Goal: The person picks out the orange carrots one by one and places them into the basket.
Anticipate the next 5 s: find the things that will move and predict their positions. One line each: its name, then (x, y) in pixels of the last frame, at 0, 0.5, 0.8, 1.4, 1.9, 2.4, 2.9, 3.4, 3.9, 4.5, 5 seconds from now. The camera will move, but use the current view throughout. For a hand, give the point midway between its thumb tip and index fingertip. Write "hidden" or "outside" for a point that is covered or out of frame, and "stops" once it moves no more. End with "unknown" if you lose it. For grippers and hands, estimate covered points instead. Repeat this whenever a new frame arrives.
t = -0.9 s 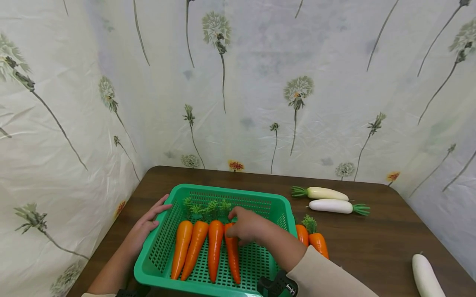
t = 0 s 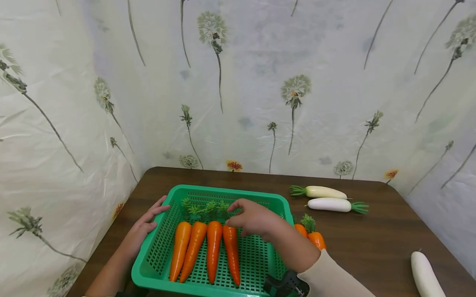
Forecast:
orange carrot with green leaves: (318, 242) (318, 242) (318, 242) (318, 242) (318, 242) (318, 242) (318, 242) (318, 242) (332, 264) stops
right hand: (236, 215) (244, 212) (254, 212) (275, 209) (298, 207) (307, 212) (313, 216) (319, 225) (318, 231) stops

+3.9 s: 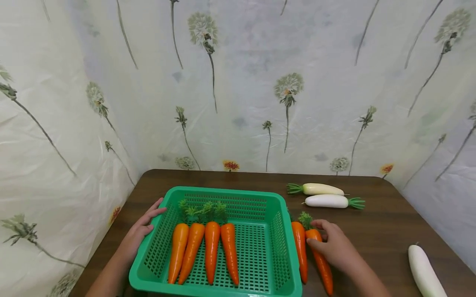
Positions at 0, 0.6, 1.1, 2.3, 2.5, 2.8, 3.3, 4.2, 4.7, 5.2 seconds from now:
orange carrot with green leaves: (321, 258) (320, 258) (320, 258) (319, 254) (318, 253) (316, 249) (312, 247) (312, 246) (307, 244) (302, 241)
right hand: (315, 228) (315, 230) (316, 229) (316, 226) (317, 225) (316, 220) (314, 218) (315, 214) (311, 211) (305, 209)

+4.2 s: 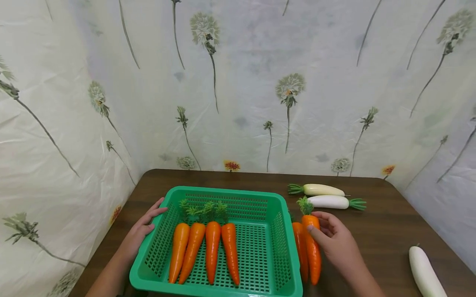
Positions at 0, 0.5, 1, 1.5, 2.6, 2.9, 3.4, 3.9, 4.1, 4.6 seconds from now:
orange carrot with green leaves: (312, 247) (308, 245) (303, 242) (298, 239) (290, 228) (288, 223) (278, 221) (266, 216) (263, 213) (252, 214)
right hand: (316, 215) (312, 212) (306, 209) (300, 206) (290, 196) (289, 192) (280, 190) (270, 187) (267, 185) (256, 187)

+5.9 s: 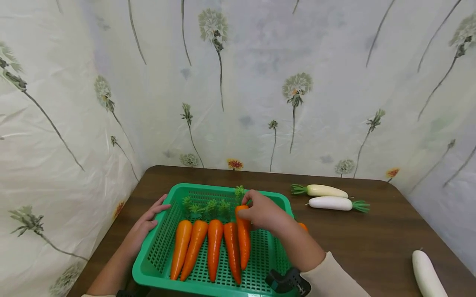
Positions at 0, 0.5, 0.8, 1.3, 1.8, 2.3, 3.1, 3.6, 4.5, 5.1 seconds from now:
orange carrot with green leaves: (243, 235) (243, 241) (244, 242) (245, 248) (252, 255) stops
right hand: (250, 208) (245, 215) (246, 217) (248, 218) (249, 218) (249, 215) (259, 211) (266, 210) (294, 207) (303, 212)

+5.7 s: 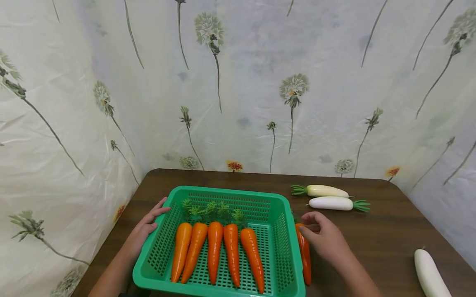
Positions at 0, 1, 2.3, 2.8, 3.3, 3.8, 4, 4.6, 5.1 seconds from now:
orange carrot with green leaves: (304, 252) (304, 251) (305, 253) (305, 252) (305, 251) (305, 251) (305, 250) (305, 245) (305, 241)
right hand: (306, 220) (306, 225) (307, 227) (307, 225) (307, 225) (308, 223) (308, 223) (311, 218) (313, 213)

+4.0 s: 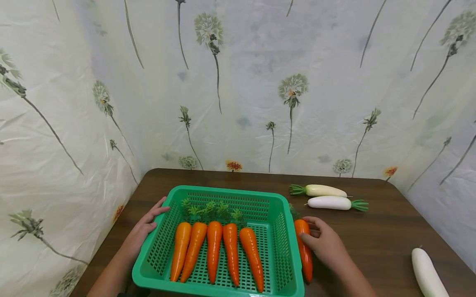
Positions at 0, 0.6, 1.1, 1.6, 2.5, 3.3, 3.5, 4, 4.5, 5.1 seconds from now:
orange carrot with green leaves: (304, 248) (304, 243) (304, 239) (303, 237) (295, 232) (284, 224) (282, 223) (275, 225) stops
right hand: (307, 222) (309, 217) (312, 212) (309, 209) (303, 204) (291, 198) (288, 197) (282, 199) (279, 201) (278, 203)

